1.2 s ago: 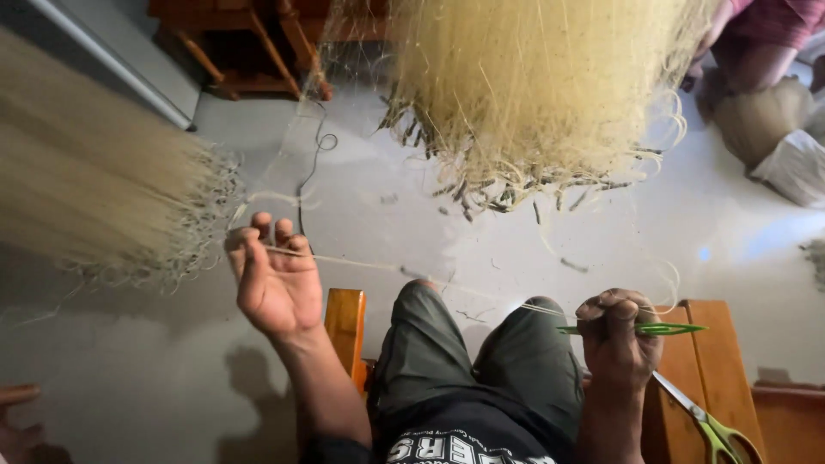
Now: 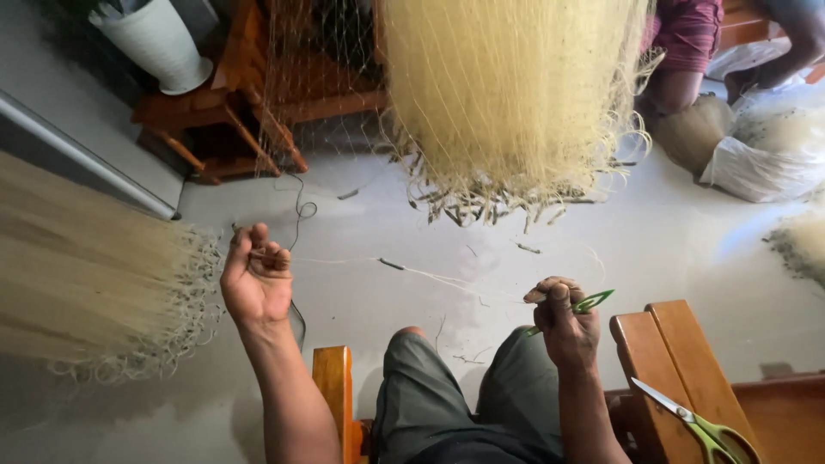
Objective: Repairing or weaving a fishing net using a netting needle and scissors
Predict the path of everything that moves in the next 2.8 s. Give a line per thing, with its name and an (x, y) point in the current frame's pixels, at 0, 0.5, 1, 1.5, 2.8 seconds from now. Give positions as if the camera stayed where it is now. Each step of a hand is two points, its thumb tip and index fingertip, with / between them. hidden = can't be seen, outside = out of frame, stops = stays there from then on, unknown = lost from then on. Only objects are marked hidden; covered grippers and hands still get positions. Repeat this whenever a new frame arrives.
green netting needle: (576, 309) (574, 307) (571, 305) (563, 301) (788, 414)
fishing net with weighted nylon edge line: (392, 264) (397, 265) (394, 272) (377, 277) (445, 259)
left hand: (242, 240)/(247, 233) (238, 245)/(235, 244) (236, 257)/(231, 261) (217, 266)/(206, 268) (420, 337)/(438, 311)
right hand: (561, 287)/(542, 289) (562, 282)/(544, 284) (557, 282)/(541, 283) (543, 283)/(525, 286) (751, 412)/(746, 409)

